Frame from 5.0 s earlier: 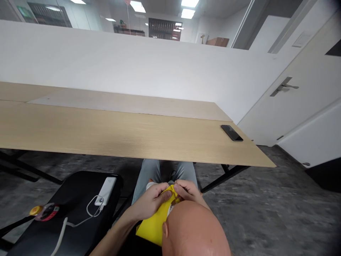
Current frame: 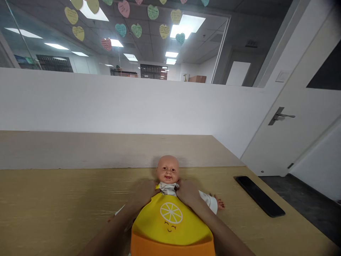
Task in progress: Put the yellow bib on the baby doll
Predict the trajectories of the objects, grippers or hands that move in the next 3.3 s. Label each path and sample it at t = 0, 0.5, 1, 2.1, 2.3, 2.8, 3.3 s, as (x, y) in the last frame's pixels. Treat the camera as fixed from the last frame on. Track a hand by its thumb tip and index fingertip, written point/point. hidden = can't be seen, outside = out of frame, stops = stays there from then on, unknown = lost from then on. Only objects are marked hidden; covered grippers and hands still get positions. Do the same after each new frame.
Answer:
yellow bib with orange pocket: (172, 225) (172, 226) (172, 219) (170, 211) (170, 210) stops
right hand: (178, 189)/(178, 189) (179, 189)/(177, 190) (184, 171)/(185, 176) (185, 174)/(189, 180) (182, 180)/(184, 183) (187, 180)/(184, 179) (182, 176)/(181, 175)

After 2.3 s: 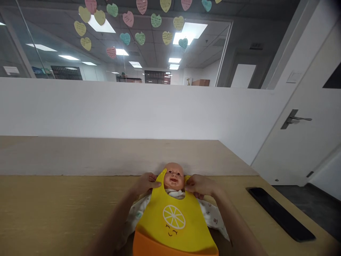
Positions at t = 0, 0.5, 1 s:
left hand: (163, 185)/(159, 187) (153, 193)/(158, 189) (157, 188)/(156, 187)
right hand: (187, 191)/(190, 193) (192, 191)/(189, 189) (187, 186)/(186, 184)

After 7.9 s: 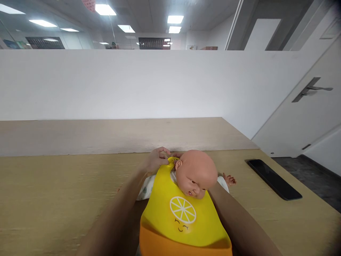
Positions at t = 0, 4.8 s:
baby doll in white pajamas: (195, 176) (185, 170)
left hand: (170, 164)/(170, 156) (164, 165)/(165, 161)

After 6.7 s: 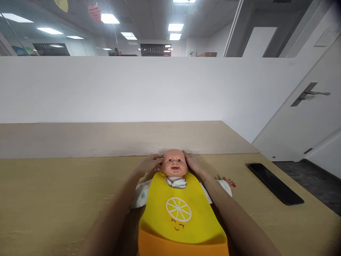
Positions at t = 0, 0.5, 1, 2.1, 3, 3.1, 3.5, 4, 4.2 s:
yellow bib with orange pocket: (180, 218) (177, 206) (175, 222) hidden hidden hidden hidden hidden hidden
right hand: (182, 151)/(179, 158) (187, 153)/(183, 164) (184, 158)/(179, 163) unknown

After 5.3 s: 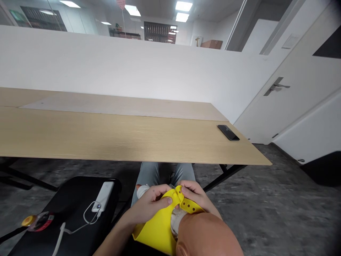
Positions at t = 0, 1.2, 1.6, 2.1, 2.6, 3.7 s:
left hand: (176, 200)/(176, 204) (173, 199)/(177, 209) (173, 200)/(176, 208) (173, 199)/(176, 209) (173, 198)/(173, 202) (167, 202)/(171, 197)
right hand: (181, 188)/(180, 196) (181, 189)/(180, 197) (180, 188)/(181, 195) (181, 186)/(183, 195) (187, 178)/(187, 184) (194, 191)/(188, 191)

